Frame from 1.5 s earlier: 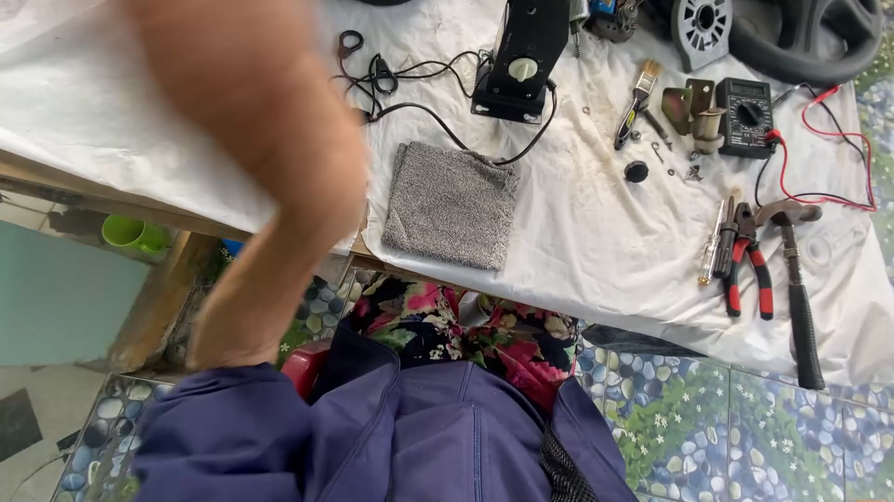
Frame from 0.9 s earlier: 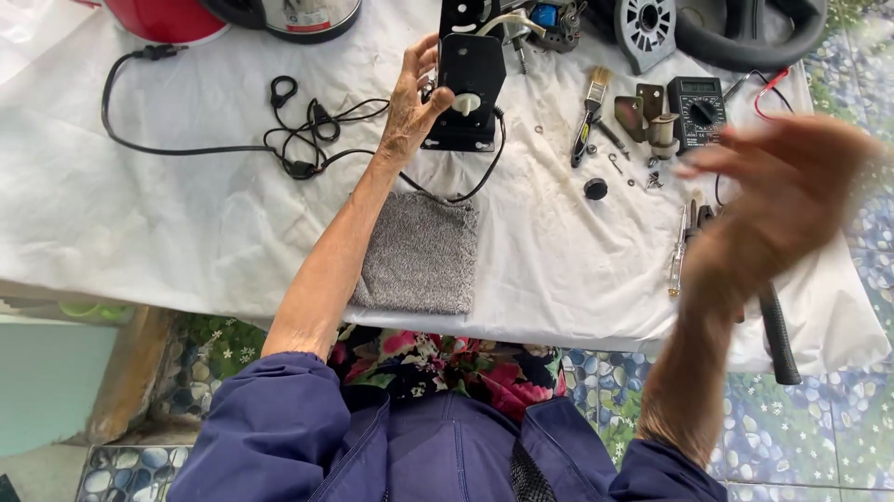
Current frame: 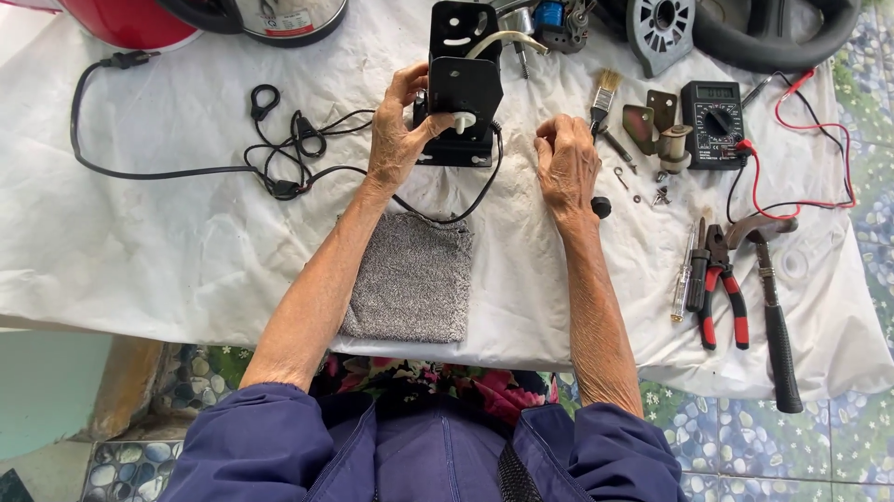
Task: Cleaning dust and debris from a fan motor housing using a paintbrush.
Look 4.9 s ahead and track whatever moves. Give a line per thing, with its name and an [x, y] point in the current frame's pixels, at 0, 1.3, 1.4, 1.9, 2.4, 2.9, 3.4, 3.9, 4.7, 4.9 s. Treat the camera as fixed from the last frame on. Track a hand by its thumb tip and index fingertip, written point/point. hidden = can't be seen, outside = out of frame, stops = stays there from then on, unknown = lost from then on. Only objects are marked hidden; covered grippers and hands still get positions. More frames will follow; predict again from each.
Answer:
black fan motor housing: [462, 92] [465, 101] [466, 101] [467, 100] [464, 99] [462, 101] [424, 81] [413, 79] [410, 79] [418, 84]
paintbrush: [601, 109] [601, 109] [601, 109] [601, 109] [601, 109] [601, 104] [596, 99] [542, 100] [536, 115] [533, 126]
small black knob: [601, 206] [602, 203] [604, 208] [613, 182] stops
left hand: [457, 114]/[433, 68] [457, 104]/[439, 62] [456, 104]/[440, 64] [456, 102]/[442, 78] [454, 105]/[440, 73] [443, 107]/[430, 67] [391, 78]/[406, 58] [364, 73]/[395, 58] [359, 73]/[392, 59] [369, 77]/[396, 55]
right hand: [542, 143]/[543, 139] [589, 204]/[605, 188] [594, 206]/[602, 194] [715, 265]/[715, 268] [634, 188]/[635, 190] [594, 147]/[610, 124] [632, 97]/[629, 96] [569, 92]/[566, 89] [537, 97]/[525, 112] [538, 105]/[529, 119]

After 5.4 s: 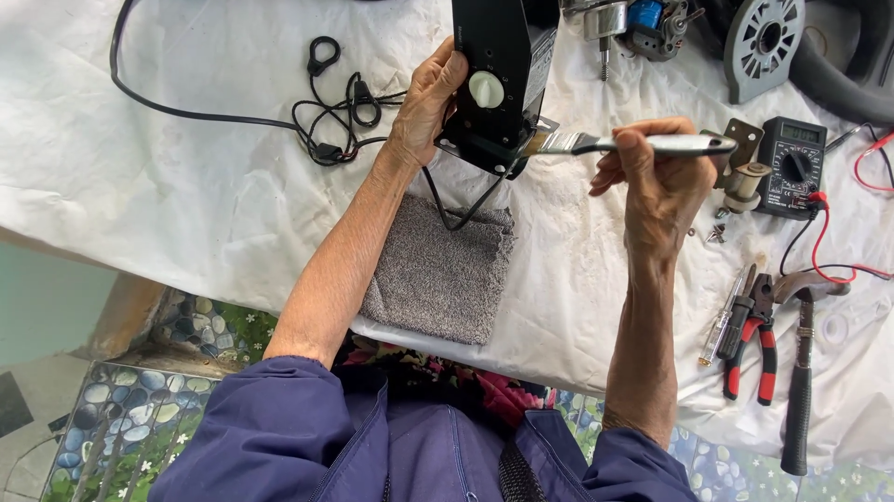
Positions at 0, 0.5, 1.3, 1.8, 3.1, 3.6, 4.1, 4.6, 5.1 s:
black fan motor housing: [500, 77] [517, 83] [520, 87] [517, 89] [517, 89] [523, 86] [521, 76] [520, 80] [528, 78]
paintbrush: [615, 144] [594, 119] [588, 144] [591, 142] [588, 146] [593, 149] [574, 170] [678, 28] [615, 36]
folded grey cloth: [439, 269] [439, 269] [439, 269] [440, 270] [434, 295] stops
left hand: [462, 56]/[487, 34] [490, 84]/[489, 36] [501, 88]/[481, 31] [445, 364]/[458, 296] unknown
right hand: [627, 129]/[626, 133] [587, 130]/[584, 121] [587, 135]/[581, 134] [598, 131]/[589, 130] [588, 137]/[582, 138] [615, 144]/[587, 137] [615, 162]/[582, 166] [666, 15]/[652, 29] [512, 75]/[591, 45]

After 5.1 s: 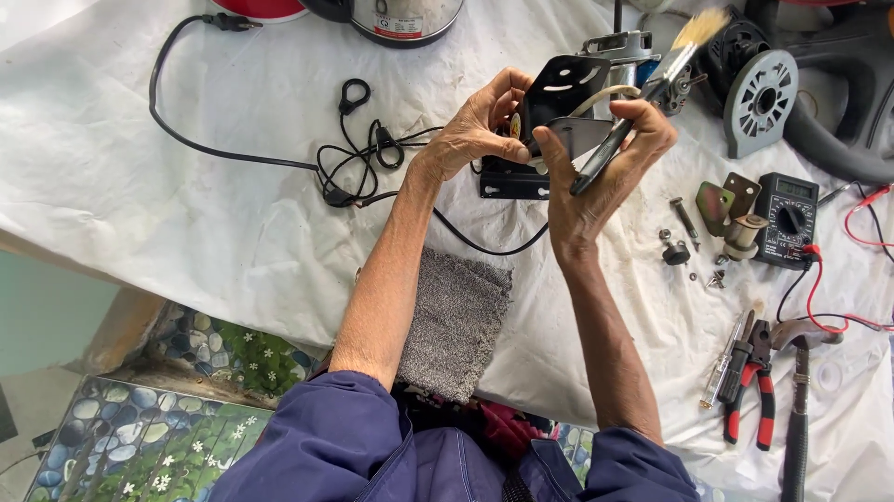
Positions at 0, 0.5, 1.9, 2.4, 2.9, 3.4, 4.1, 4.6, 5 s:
black fan motor housing: [552, 128] [568, 133] [634, 102] [556, 134] [562, 120] [566, 115] [535, 107] stops
paintbrush: [640, 103] [680, 100] [784, 78] [647, 46] [764, 73] [660, 208] [642, 191] [680, 162] [656, 160]
left hand: [533, 155]/[538, 98] [530, 110]/[559, 81] [501, 85]/[510, 76] [534, 142]/[552, 85] [545, 118]/[548, 76] [548, 114]/[548, 76] [517, 93]/[537, 70] [511, 89]/[538, 79] [515, 91]/[541, 87]
right hand: [545, 130]/[616, 108] [603, 114]/[669, 97] [728, 55]/[786, 43] [601, 66]/[626, 19] [768, 71]/[768, 35] [682, 196]/[646, 204] [667, 173]/[635, 191] [708, 173]/[678, 177] [685, 162]/[650, 167]

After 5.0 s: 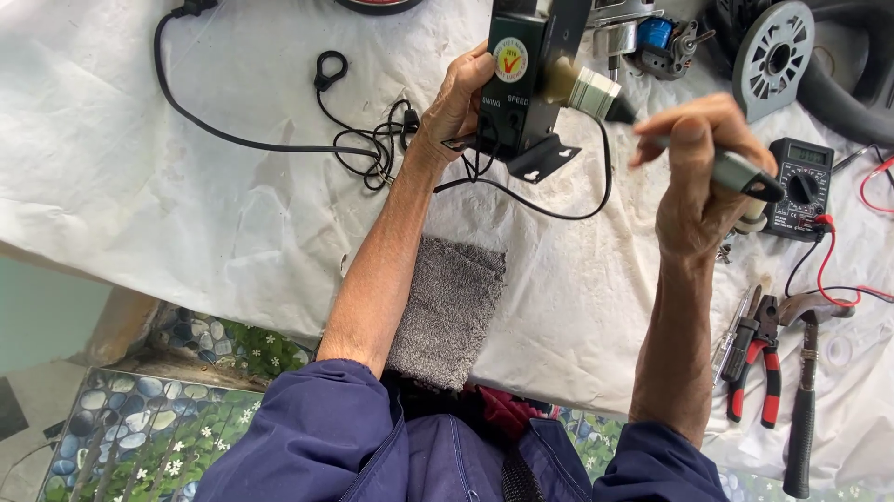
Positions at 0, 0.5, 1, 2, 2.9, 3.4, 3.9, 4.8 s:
black fan motor housing: [525, 72] [522, 74] [525, 79] [535, 89] [536, 88] [523, 76] [518, 71] [534, 78]
paintbrush: [654, 128] [683, 112] [675, 90] [719, 66] [675, 84] [648, 122] [631, 169] [636, 115]
left hand: [498, 56]/[529, 51] [484, 57]/[528, 57] [488, 62]/[528, 65] [504, 69]/[540, 69] [503, 65]/[541, 74] [487, 56]/[530, 67] [480, 50]/[529, 57] [512, 68]/[530, 32]
right hand: [685, 129]/[647, 136] [719, 86]/[674, 107] [728, 76]/[681, 95] [776, 41]/[715, 66] [711, 96]/[677, 86] [682, 119]/[649, 122] [663, 141]/[633, 156] [657, 142]/[640, 129]

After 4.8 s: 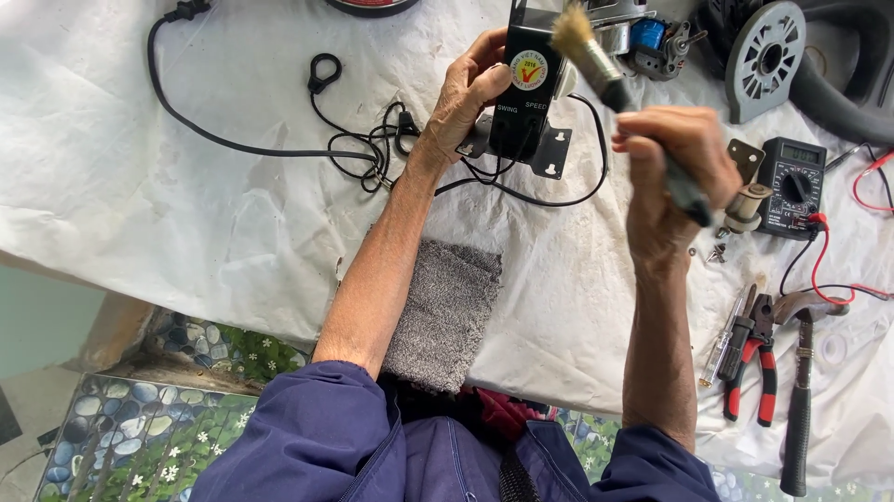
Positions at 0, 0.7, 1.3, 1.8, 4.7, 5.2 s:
black fan motor housing: [528, 81] [573, 80] [568, 83] [566, 76] [514, 98] [514, 98]
paintbrush: [629, 117] [642, 102] [690, 158] [694, 136] [507, 205] [507, 205]
left hand: [505, 71]/[524, 35] [556, 112]/[544, 33] [552, 114]/[546, 38] [565, 120]/[539, 41] [488, 41]/[490, 34] [488, 41]/[491, 36]
right hand: [650, 145]/[633, 131] [656, 85]/[639, 89] [719, 129]/[679, 143] [732, 157]/[702, 147] unknown

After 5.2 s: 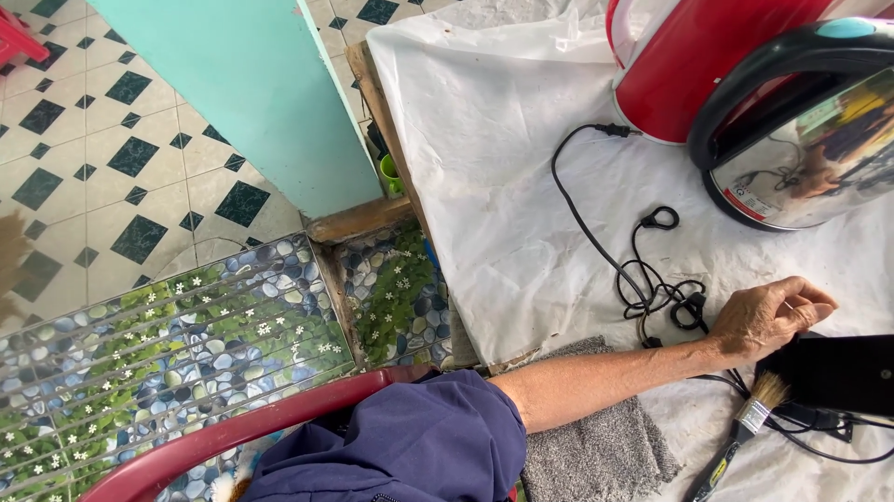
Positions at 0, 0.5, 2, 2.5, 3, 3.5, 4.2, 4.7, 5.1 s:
black fan motor housing: [841, 376] [841, 376] outside outside [885, 383] [885, 383] outside [879, 378] [867, 378]
paintbrush: [736, 441] [736, 441] outside outside outside [794, 403] outside outside outside
left hand: [825, 312]/[828, 309] [820, 312]/[825, 310] [866, 427]/[893, 340] [868, 426]/[893, 342] [817, 285]/[842, 304] [797, 274]/[818, 289] [874, 432]/[884, 334] [871, 369]/[876, 313] [846, 352]/[872, 339]

